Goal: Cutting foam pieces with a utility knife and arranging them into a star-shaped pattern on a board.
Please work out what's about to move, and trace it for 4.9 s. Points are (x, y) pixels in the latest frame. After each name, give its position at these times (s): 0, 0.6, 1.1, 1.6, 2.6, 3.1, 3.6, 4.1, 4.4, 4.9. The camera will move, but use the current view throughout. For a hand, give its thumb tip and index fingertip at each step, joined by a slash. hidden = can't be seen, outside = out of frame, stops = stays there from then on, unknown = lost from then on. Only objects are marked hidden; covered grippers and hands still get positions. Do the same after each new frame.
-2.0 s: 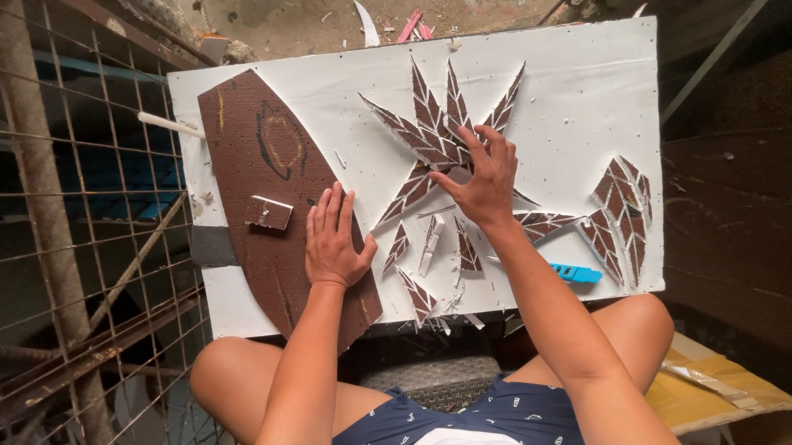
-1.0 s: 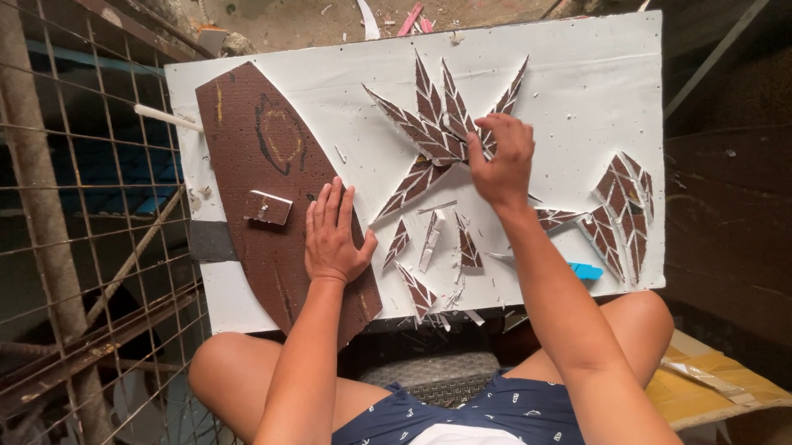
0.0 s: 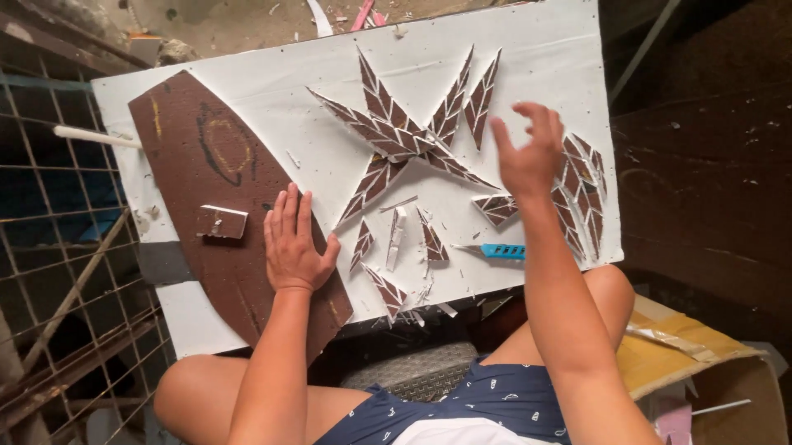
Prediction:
wide triangular brown foam piece: (496, 209) (496, 209) (496, 209) (496, 209) (493, 216) (423, 113) (422, 113) (482, 217) (487, 232) (487, 232)
thin curved brown foam sliver: (593, 161) (593, 161) (591, 154) stops
right hand: (492, 119)/(513, 110) (592, 209)/(613, 193) (592, 166)/(601, 144) (595, 159)/(610, 136) (513, 220)/(500, 199) (456, 104)/(434, 94) (459, 100)/(431, 93) (514, 223)/(492, 197) (414, 233)/(396, 212) (428, 235)/(419, 221)

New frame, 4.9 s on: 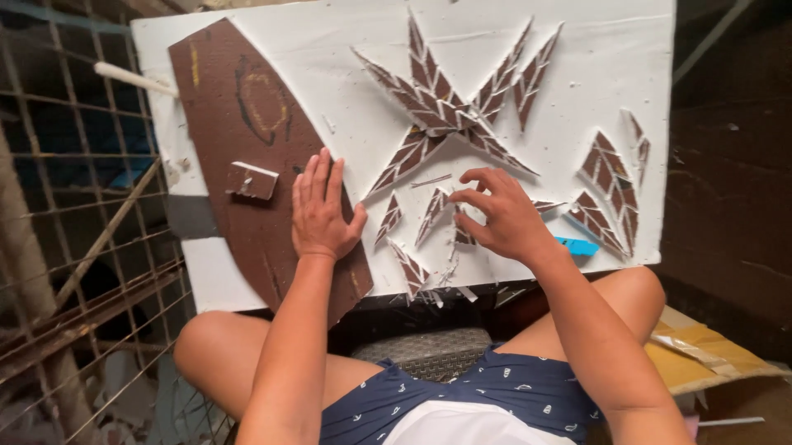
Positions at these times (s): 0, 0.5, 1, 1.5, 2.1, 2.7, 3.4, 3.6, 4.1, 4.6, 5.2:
blue utility knife: (572, 246) (572, 246) (572, 246) (572, 246) (572, 246) (572, 246) (572, 246) (572, 246) (545, 247) (551, 165) (508, 148)
long pointed brown foam piece: (533, 78) (533, 78) (533, 78) (545, 84) (570, 81) stops
left hand: (359, 206)/(341, 160) (358, 205)/(340, 159) (358, 206)/(340, 160) (361, 208)/(344, 159) (442, 153)/(448, 115) (462, 139)/(462, 106) (464, 141)/(462, 108) stops
right hand: (460, 216)/(452, 201) (641, 208)/(645, 201) (593, 191)/(600, 181) (522, 116)/(548, 92) (533, 114)/(537, 89) (497, 140)/(519, 111) (513, 118)/(510, 104) (502, 157)/(502, 147) (543, 260)/(540, 231) (520, 184)/(527, 158) (488, 158)/(495, 133)

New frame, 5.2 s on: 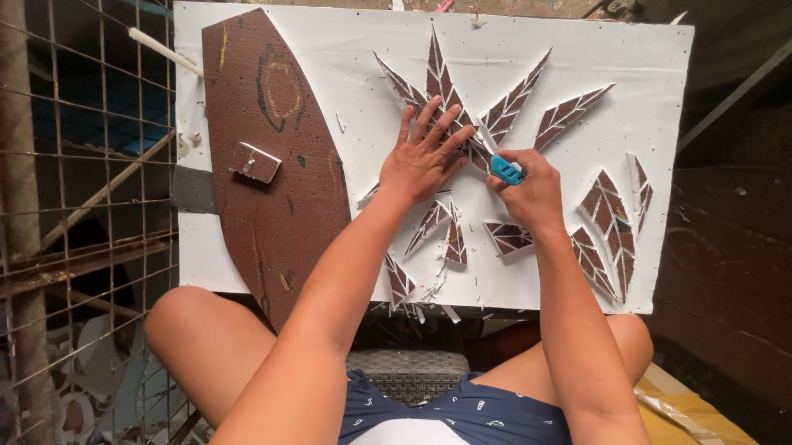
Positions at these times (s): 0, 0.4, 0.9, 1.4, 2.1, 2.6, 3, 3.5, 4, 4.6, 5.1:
blue utility knife: (505, 168) (505, 166) (525, 155) (501, 158) (495, 153) (502, 156) (525, 174) (516, 167) (521, 164) (517, 237) (526, 241)
long slender brown foam star point: (481, 158) (481, 158) (481, 158) (481, 158) (481, 158) (487, 175) (486, 185) (489, 170) (491, 167) (492, 178) (492, 178)
right hand: (488, 179)/(497, 156) (485, 177)/(498, 155) (519, 161)/(521, 142) (505, 174)/(506, 149) (502, 174)/(502, 147) (514, 177)/(511, 159) (495, 189)/(527, 167) (498, 191)/(515, 157) (500, 188)/(516, 158) (515, 245)/(523, 223) (493, 271)/(497, 256)

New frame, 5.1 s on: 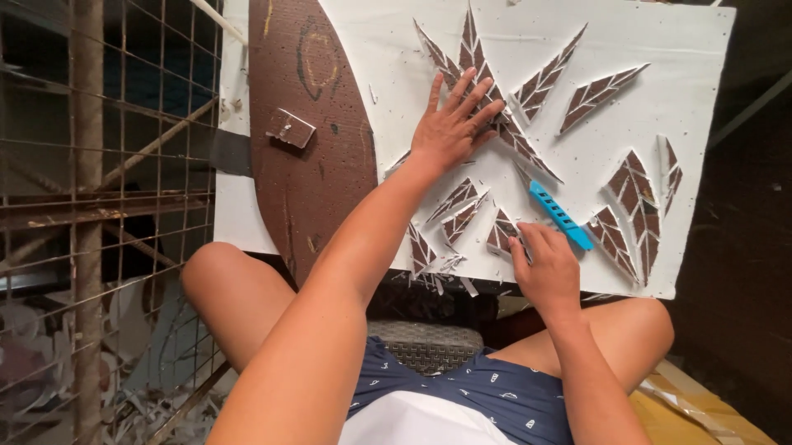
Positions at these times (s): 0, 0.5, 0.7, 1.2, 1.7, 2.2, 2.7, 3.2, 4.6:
left hand: (499, 134)/(507, 101) (502, 139)/(510, 92) (491, 130)/(497, 80) (195, 222)/(175, 205) (283, 238)/(272, 248) (273, 248)/(282, 233) (262, 243)/(279, 236) (245, 245)/(277, 232) (442, 285)/(426, 242)
right hand: (515, 241)/(520, 227) (517, 239)/(521, 225) (515, 240)/(521, 223) (509, 233)/(518, 218) (527, 235)/(533, 219) (699, 228)/(674, 235) (675, 227)/(665, 224) (692, 207)/(678, 207) (704, 195)/(694, 195)

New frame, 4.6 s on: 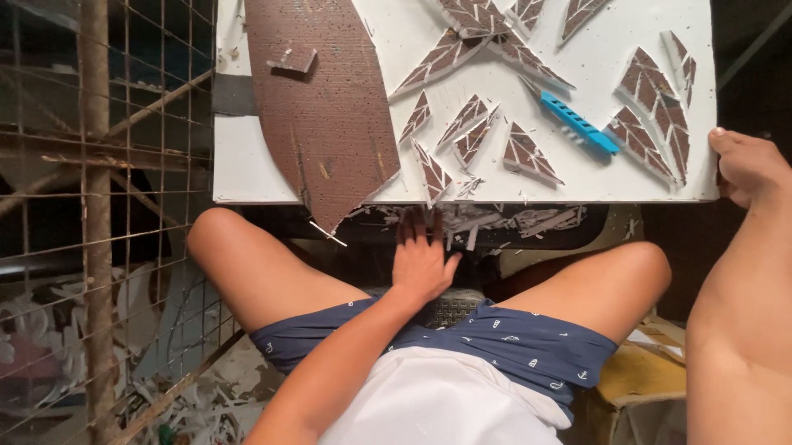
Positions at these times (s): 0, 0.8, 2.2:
left hand: (461, 254)/(438, 209) (481, 247)/(473, 231) (247, 142)/(242, 132)

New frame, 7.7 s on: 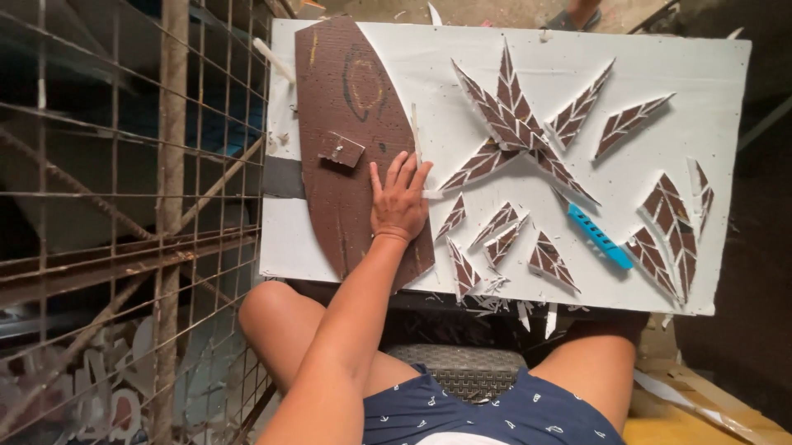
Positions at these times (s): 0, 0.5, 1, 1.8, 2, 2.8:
small blue lighter: hidden (476, 185) (294, 159) (291, 80) (284, 75) (282, 41)
left hand: (418, 189)/(430, 163) (420, 193)/(428, 166) (429, 203)/(427, 181) (424, 190)/(423, 169) (422, 192)/(423, 171) (431, 204)/(431, 182)
right hand: (771, 401)/(730, 396) (466, 170)/(461, 192) (310, 162)/(296, 144) (278, 49)/(286, 92) (273, 46)/(284, 90) (271, 4)/(286, 58)

